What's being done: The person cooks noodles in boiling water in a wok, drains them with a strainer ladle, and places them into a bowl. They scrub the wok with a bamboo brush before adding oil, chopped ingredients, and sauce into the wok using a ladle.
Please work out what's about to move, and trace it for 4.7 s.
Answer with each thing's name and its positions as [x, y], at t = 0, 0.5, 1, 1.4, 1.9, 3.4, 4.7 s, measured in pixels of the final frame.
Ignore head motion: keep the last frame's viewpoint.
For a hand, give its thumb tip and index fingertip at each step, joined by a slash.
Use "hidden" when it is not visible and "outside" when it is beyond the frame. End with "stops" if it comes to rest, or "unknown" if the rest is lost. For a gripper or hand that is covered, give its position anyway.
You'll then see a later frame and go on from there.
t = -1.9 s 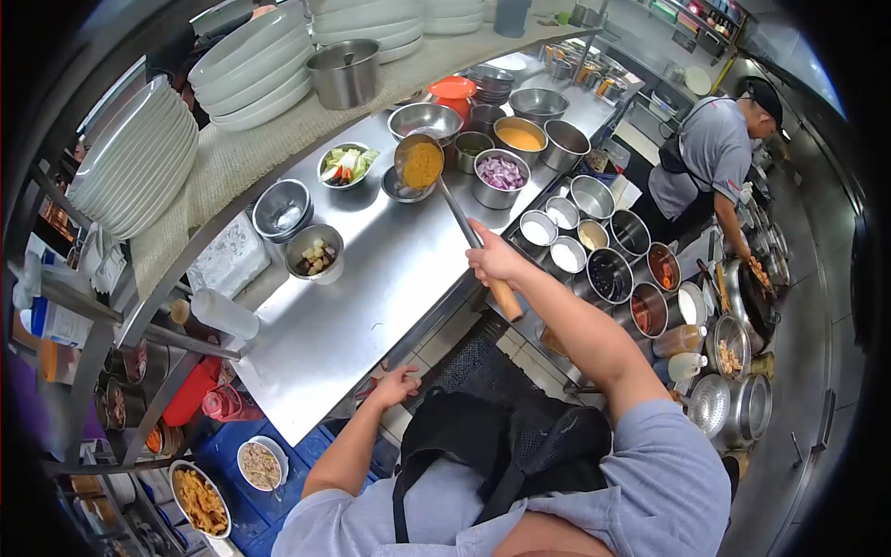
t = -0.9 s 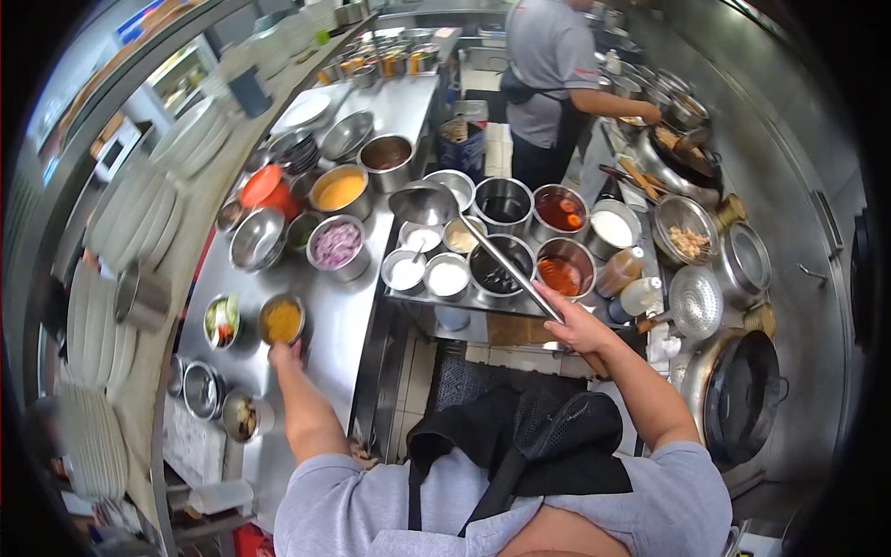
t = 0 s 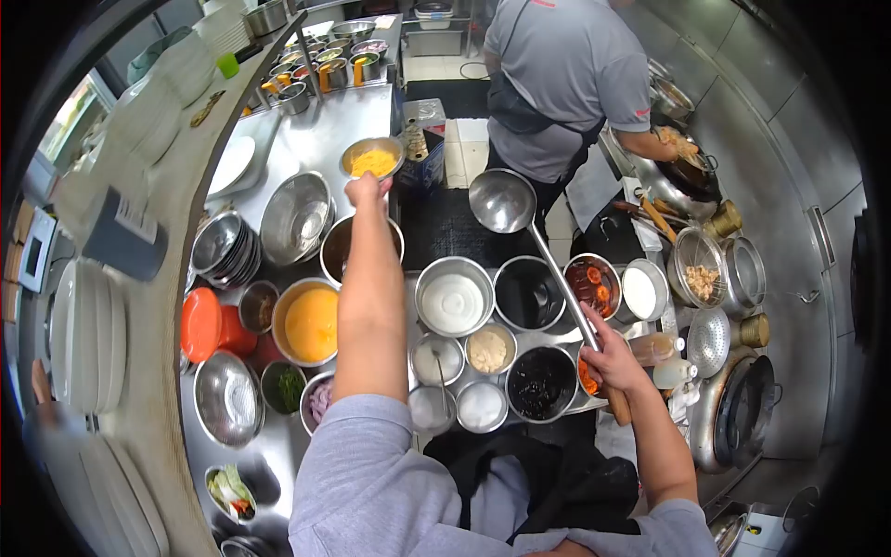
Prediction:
long steel ladle with wooden handle: [553, 272] [557, 277] [714, 418] [722, 524] [685, 515] [698, 512] [698, 512]
small steel bowl of yellow powder: [372, 160] [342, 157] [342, 157] [342, 157] hidden hidden hidden
bamboo wok brush: hidden hidden [689, 483] [689, 483] [689, 483] [741, 438] [746, 437]
folded white cloth: hidden hidden hidden [722, 447] [687, 395] [748, 400] [748, 395]
left hand: [369, 174]/[368, 174] [382, 157]/[383, 154] [691, 448]/[696, 441] [700, 470]/[703, 464] [679, 406]/[690, 384] [748, 406]/[746, 404] [753, 397]/[747, 390]
right hand: [583, 356]/[583, 306] [581, 358]/[583, 310] [699, 486]/[720, 449] [690, 543]/[697, 537] [666, 528]/[671, 533] [751, 445]/[749, 439] [756, 440]/[752, 439]

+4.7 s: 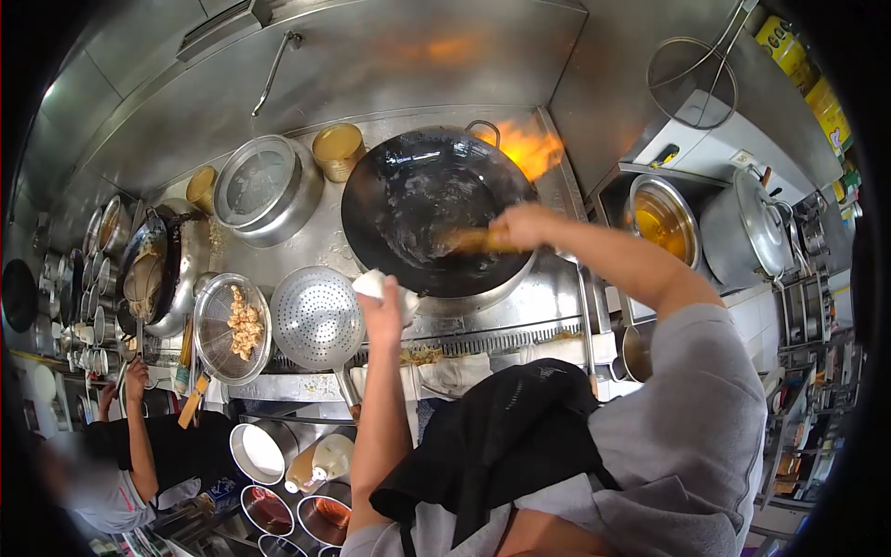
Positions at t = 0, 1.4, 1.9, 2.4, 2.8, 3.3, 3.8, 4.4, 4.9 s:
large black wok: [439, 212] [435, 223] [431, 216] [445, 206] [468, 197] [442, 220] [439, 208] stops
bamboo wok brush: [480, 241] [579, 257] [593, 265] [582, 261] [563, 255] [603, 201] [472, 127] [522, 97] [541, 122]
folded white cloth: [384, 291] [387, 313] [383, 307] [416, 306] [446, 310] [381, 301] [449, 303] stops
left hand: [390, 281]/[379, 280] [402, 310]/[392, 300] [395, 307]/[378, 290] [428, 307]/[401, 293] [452, 316]/[420, 296] [400, 308]/[389, 296] [461, 293]/[454, 296] stops
right hand: [488, 239]/[488, 232] [599, 272]/[590, 260] [611, 277]/[604, 268] [592, 278]/[593, 264] [570, 264]/[564, 261] [614, 214]/[601, 217] [456, 154]/[472, 143] [520, 128]/[532, 116] [543, 157]/[550, 145]

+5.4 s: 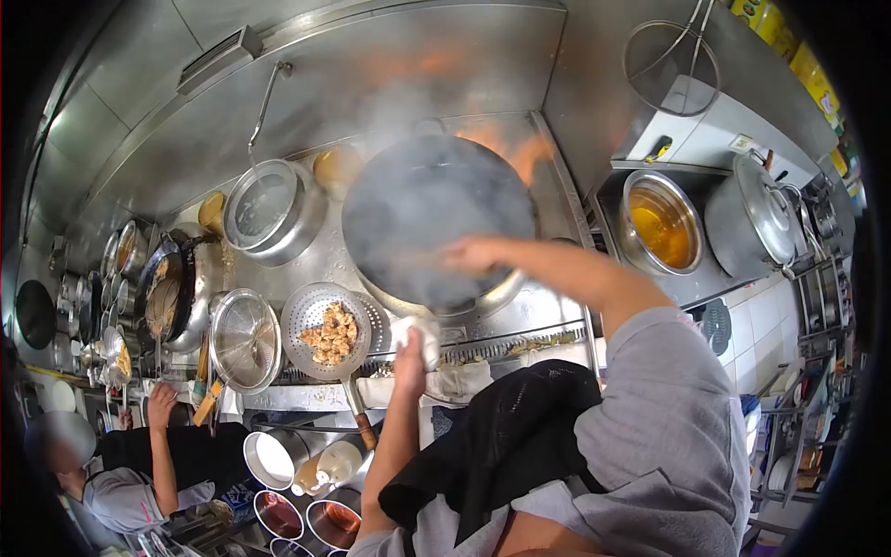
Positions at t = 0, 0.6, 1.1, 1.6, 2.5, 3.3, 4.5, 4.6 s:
bamboo wok brush: [434, 259] [396, 250] [494, 166] [576, 137] [563, 348] [487, 238] [548, 336] [548, 336]
folded white cloth: [416, 338] [402, 384] [403, 383] [407, 414] stops
left hand: [412, 330]/[416, 326] [413, 396]/[393, 378] [419, 398]/[387, 380] [417, 361]/[402, 341] [485, 334]/[484, 310] [476, 345]/[474, 311] [478, 338]/[476, 306] [480, 338]/[478, 306]
right hand: [449, 249]/[448, 242] [415, 257]/[415, 251] [489, 181]/[498, 170] [574, 177]/[587, 159] [601, 379]/[607, 372] [499, 272]/[499, 257] [594, 380]/[607, 367] [589, 394]/[599, 381]

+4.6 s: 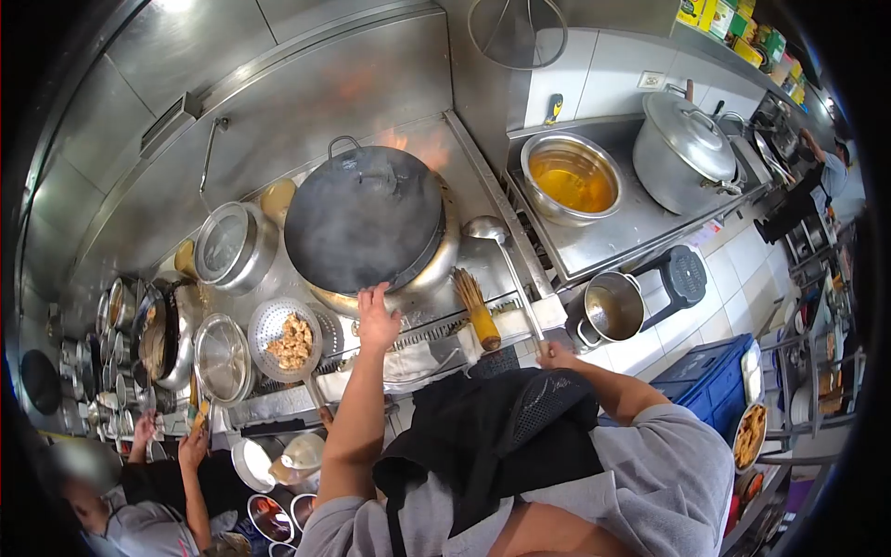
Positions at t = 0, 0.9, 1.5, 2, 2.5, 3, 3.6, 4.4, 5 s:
long steel ladle with wooden handle: [519, 283] [587, 253] [597, 221] [459, 202] [397, 219] [299, 392] [323, 550] outside [303, 526]
left hand: [396, 312]/[386, 283] [412, 453]/[413, 439] [398, 449]/[397, 433] [426, 399]/[427, 378] [450, 497]/[437, 492] outside outside outside outside
right hand: [536, 356]/[547, 343] [579, 314]/[584, 292] [591, 302]/[607, 258] [523, 263]/[502, 222] [447, 261]/[430, 237] [398, 406]/[373, 412] outside outside [350, 548]/[320, 537]

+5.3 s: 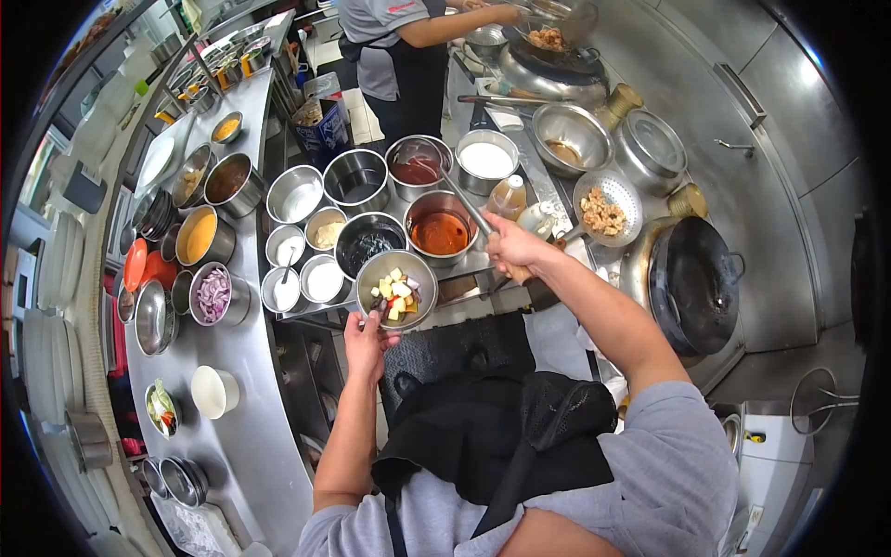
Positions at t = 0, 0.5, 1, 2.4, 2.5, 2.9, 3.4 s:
long steel ladle with wooden handle: [466, 203] [473, 176] [481, 148] [707, 337] [715, 338] [712, 319] [716, 323]
small steel bowl for chopped garlic and aromatics: [397, 290] [382, 255] [386, 146] [728, 264] [724, 249] [723, 224] [720, 242]
left hand: [374, 310]/[373, 316] [359, 287]/[358, 293] [362, 169]/[359, 175] [709, 256]/[713, 259] [708, 241]/[710, 240] [695, 225]/[690, 221] [679, 239]/[677, 237]
right hand: [491, 251]/[484, 213] [511, 213]/[497, 192] [541, 197]/[515, 177] [666, 402]/[690, 384] [676, 390]/[702, 375] [691, 366]/[701, 358] [686, 370]/[702, 356]

